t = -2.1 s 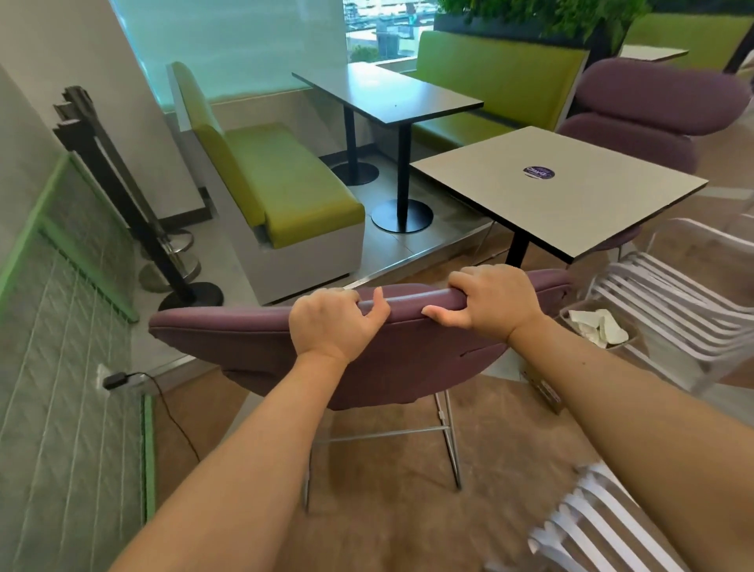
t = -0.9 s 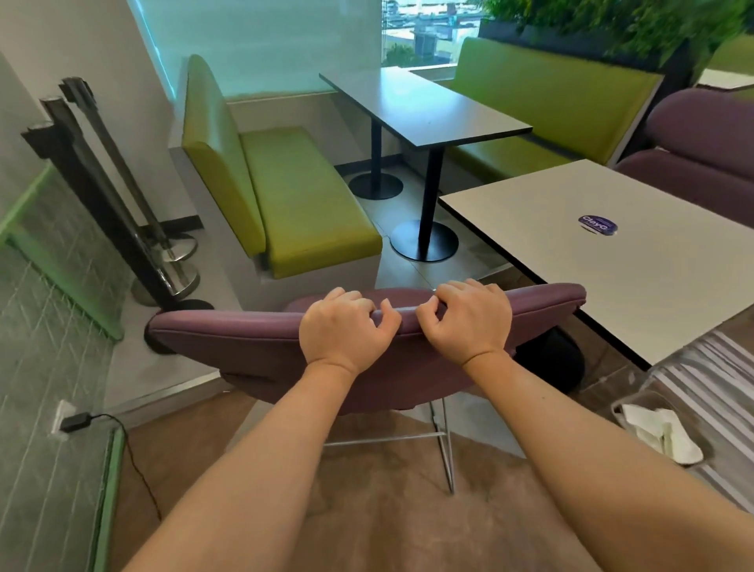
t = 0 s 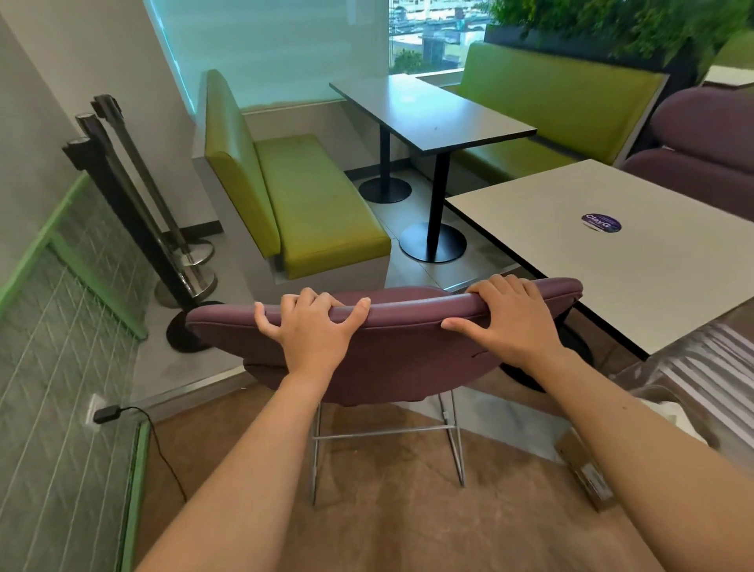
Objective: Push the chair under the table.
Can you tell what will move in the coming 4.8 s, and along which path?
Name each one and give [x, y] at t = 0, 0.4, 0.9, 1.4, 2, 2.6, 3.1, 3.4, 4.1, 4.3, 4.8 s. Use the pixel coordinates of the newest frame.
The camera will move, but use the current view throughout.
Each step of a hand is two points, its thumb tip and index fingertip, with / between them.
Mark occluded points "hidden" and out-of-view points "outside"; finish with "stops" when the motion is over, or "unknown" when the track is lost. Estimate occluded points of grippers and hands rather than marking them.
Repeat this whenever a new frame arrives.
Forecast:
purple padded chair: [386, 348] [364, 370] [304, 385] [304, 381] [354, 419] [393, 454] [308, 499] [273, 483] [274, 392] [280, 358] [274, 320]
left hand: [361, 298]/[340, 319] [340, 318]/[320, 335] [282, 310]/[272, 320] [272, 294]/[233, 270] [409, 346]/[305, 347] [377, 389]/[274, 357] [247, 450]/[179, 382] [213, 435]/[153, 367] [224, 347]/[180, 300] [232, 319]/[194, 278] [242, 278]/[206, 252]
right hand: [446, 318]/[470, 298] [428, 354]/[463, 337] [344, 372]/[398, 365] [323, 358]/[379, 349] [429, 399]/[434, 368] [408, 438]/[420, 413] [223, 557]/[282, 513] [174, 559]/[241, 483] [196, 417]/[236, 392] [207, 371]/[242, 355] [225, 335]/[257, 320]

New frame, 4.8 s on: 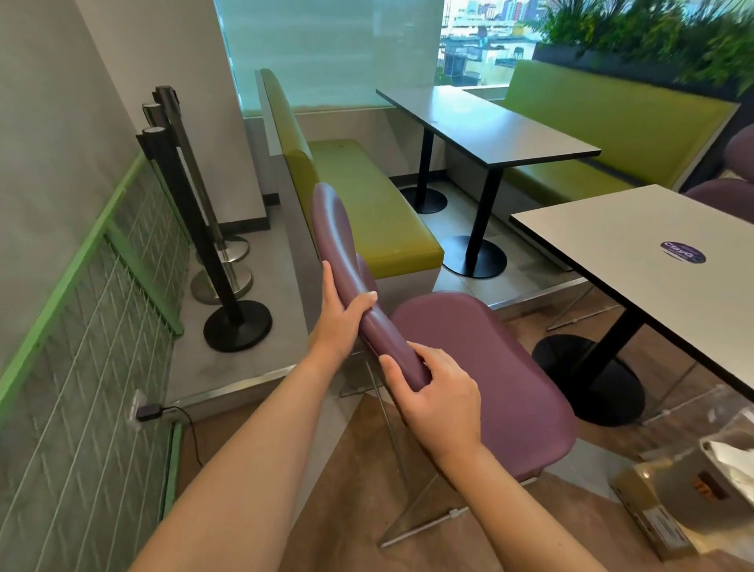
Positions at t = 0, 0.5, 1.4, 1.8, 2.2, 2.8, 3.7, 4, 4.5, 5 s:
purple padded chair: [418, 342] [371, 319] [347, 263] [323, 255] [303, 261] [286, 278] [324, 264] [359, 251] [428, 240] [496, 234]
left hand: [380, 292]/[329, 259] [350, 250]/[357, 250] [362, 234]/[357, 247] [344, 225]/[349, 237] [322, 227]/[308, 240] [308, 222]/[295, 232] [345, 228]/[352, 241] [381, 215]/[386, 229] [452, 204]/[447, 221] [518, 197]/[505, 213]
right hand: [385, 358]/[400, 340] [346, 266]/[363, 291] [343, 232]/[351, 256] [342, 229]/[335, 264] [330, 251]/[319, 278] [299, 240]/[310, 266] [332, 248]/[367, 272] [372, 236]/[403, 258] [448, 227]/[484, 251] [520, 220]/[550, 245]

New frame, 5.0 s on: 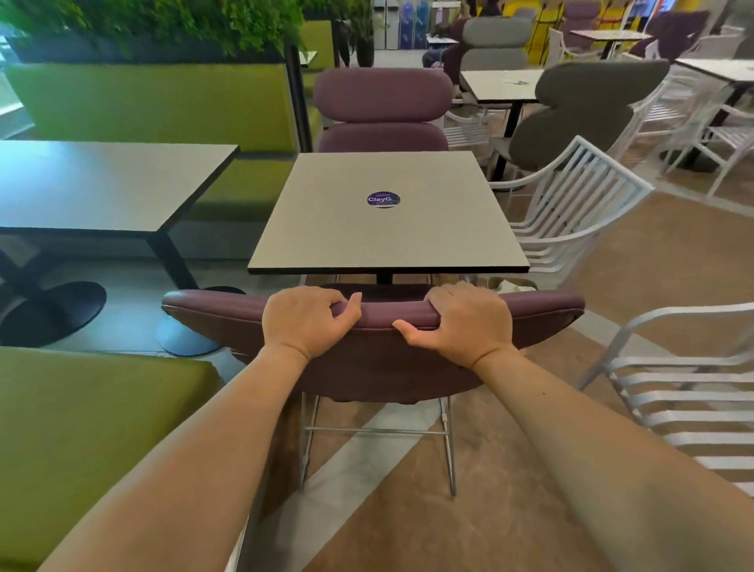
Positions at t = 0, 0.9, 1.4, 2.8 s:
purple padded chair: [377, 351] [384, 276] [382, 279] [402, 283]
left hand: [359, 291]/[341, 312] [367, 224]/[349, 242] [366, 227]/[349, 248] [270, 227]/[243, 219]
right hand: [399, 319]/[436, 311] [400, 241]/[434, 242] [399, 244]/[433, 245] [308, 228]/[301, 234]

